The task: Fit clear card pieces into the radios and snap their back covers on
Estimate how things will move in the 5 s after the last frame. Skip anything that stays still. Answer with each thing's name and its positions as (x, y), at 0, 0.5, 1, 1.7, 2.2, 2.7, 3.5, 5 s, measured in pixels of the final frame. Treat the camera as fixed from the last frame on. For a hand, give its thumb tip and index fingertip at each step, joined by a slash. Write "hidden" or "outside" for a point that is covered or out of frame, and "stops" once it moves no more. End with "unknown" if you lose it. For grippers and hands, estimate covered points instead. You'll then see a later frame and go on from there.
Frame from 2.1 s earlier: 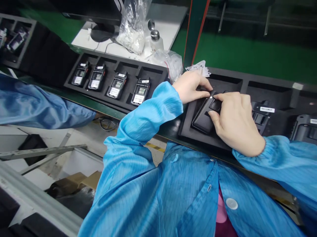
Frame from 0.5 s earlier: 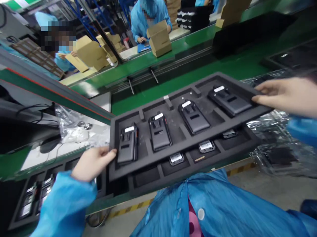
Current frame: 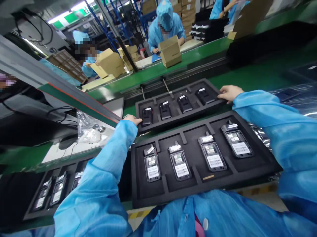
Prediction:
black foam tray of closed radios: (176, 105) (178, 116) stops
bunch of clear card pieces: hidden hidden (206, 139) (214, 143) (217, 139) (207, 124) (226, 136) (220, 130)
clear rectangular card piece: hidden hidden hidden hidden (226, 144) (247, 145) (236, 134) (235, 135)
left hand: (142, 121)/(138, 120) (146, 123)/(145, 124) (215, 158)/(221, 126) (226, 149)/(229, 133) (230, 137)/(232, 135) (219, 127)/(225, 127) (232, 152)/(232, 141) (232, 146)/(228, 133)
right hand: (217, 96)/(220, 93) (226, 96)/(225, 94) (227, 142)/(227, 139) (221, 149)/(224, 144) (231, 143)/(232, 146) (249, 141)/(251, 142) (238, 130)/(240, 131) (248, 145)/(240, 132)

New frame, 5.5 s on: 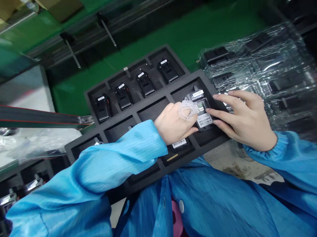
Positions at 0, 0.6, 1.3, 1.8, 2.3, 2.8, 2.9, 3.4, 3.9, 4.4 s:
bunch of clear card pieces: (188, 109) (181, 100) (148, 135) (152, 147) (145, 152) (129, 140) (120, 131) (158, 129) (160, 129) (160, 129)
clear rectangular card piece: hidden hidden hidden hidden (155, 148) (167, 160) (168, 137) (174, 136) (173, 127) (172, 129)
left hand: (196, 128)/(194, 115) (194, 120)/(196, 114) (149, 150)/(164, 118) (147, 162)/(166, 125) (143, 163)/(164, 130) (137, 137)/(148, 130) (140, 139)/(150, 138) (160, 147)/(167, 140) (161, 145)/(171, 134) (161, 144)/(173, 132)
right hand: (213, 122)/(207, 110) (207, 119)/(204, 103) (215, 120)/(211, 111) (169, 150)/(172, 147) (160, 148)/(163, 146) (174, 150)/(176, 149) (176, 136)/(179, 136) (178, 129)/(180, 130) (178, 122)/(180, 123) (186, 132)/(180, 128)

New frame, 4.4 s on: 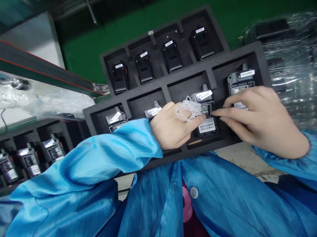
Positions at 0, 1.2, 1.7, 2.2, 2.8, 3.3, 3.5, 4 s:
bunch of clear card pieces: (189, 109) (177, 103) (161, 134) (140, 141) (103, 127) (138, 127) (142, 125) (144, 125)
clear rectangular card piece: (206, 111) (204, 112) (201, 115) stops
clear rectangular card piece: hidden hidden hidden (149, 142) (146, 147) (157, 126) stops
left hand: (187, 125)/(203, 114) (185, 123)/(203, 112) (160, 158)/(180, 109) (139, 148)/(162, 117) (108, 131)/(121, 104) (145, 148)/(157, 135) (149, 145)/(158, 131) (150, 144)/(158, 131)
right hand: (222, 116)/(215, 111) (220, 125)/(214, 117) (178, 136)/(179, 128) (161, 140)/(165, 142) (158, 140)/(159, 141) (165, 122)/(168, 122) (165, 121)/(167, 120) (175, 138)/(170, 133)

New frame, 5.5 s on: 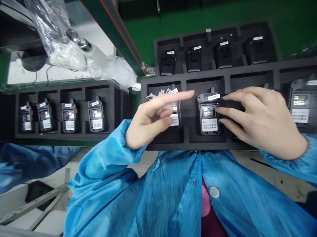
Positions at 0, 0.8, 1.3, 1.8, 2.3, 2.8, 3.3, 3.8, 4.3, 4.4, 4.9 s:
bunch of clear card pieces: (163, 97) (160, 120) (137, 105) (141, 102) (156, 105) (154, 105) (153, 99) (154, 100) (139, 100) (134, 103) (150, 116)
clear rectangular card piece: hidden (178, 116) (173, 123) (174, 107) (175, 107) (173, 108) (174, 108) (173, 108) (169, 111) (170, 110) (171, 108)
left hand: (174, 117)/(188, 92) (166, 132)/(182, 97) (133, 102)/(153, 90) (157, 120)/(165, 115) (164, 122)/(168, 111) (163, 123)/(168, 113) (164, 117)/(166, 103) (164, 117)/(166, 105) (152, 117)/(165, 108) (150, 117)/(158, 104) (161, 121)/(169, 105)
right hand: (223, 120)/(218, 112) (178, 119)/(183, 120) (171, 121)/(174, 122) (175, 105)/(177, 106) (177, 101)/(180, 100) (183, 120)/(177, 115) (181, 118)/(177, 106) (180, 119)/(177, 106) (174, 118)/(174, 116) (169, 117)/(171, 117) (169, 114)/(173, 116)

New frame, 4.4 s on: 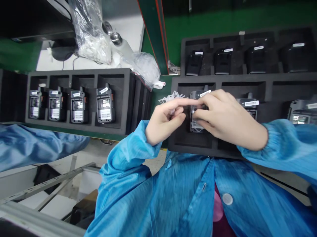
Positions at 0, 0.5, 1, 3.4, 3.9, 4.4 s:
bunch of clear card pieces: (172, 99) (193, 115) (241, 96) (233, 56) (225, 56) (211, 58)
clear rectangular card piece: (199, 111) (201, 109) (203, 106) stops
left hand: (187, 115)/(198, 104) (211, 121)/(213, 105) (255, 102)/(247, 78) (236, 76)/(240, 73) (230, 75)/(224, 72) (217, 74)/(212, 69)
right hand: (199, 118)/(199, 118) (213, 115)/(215, 118) outside outside outside outside

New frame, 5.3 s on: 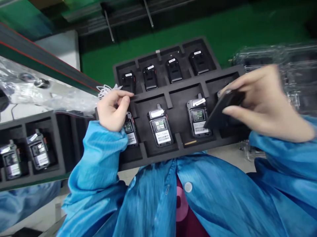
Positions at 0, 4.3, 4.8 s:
bunch of clear card pieces: (108, 92) (127, 54) (122, 81)
black radio back cover: (224, 109) (200, 124) (200, 124)
left hand: (128, 98)/(132, 96) (146, 74)/(148, 68) (143, 99)/(146, 97)
right hand: (218, 116)/(220, 93) (280, 147)/(289, 150) unknown

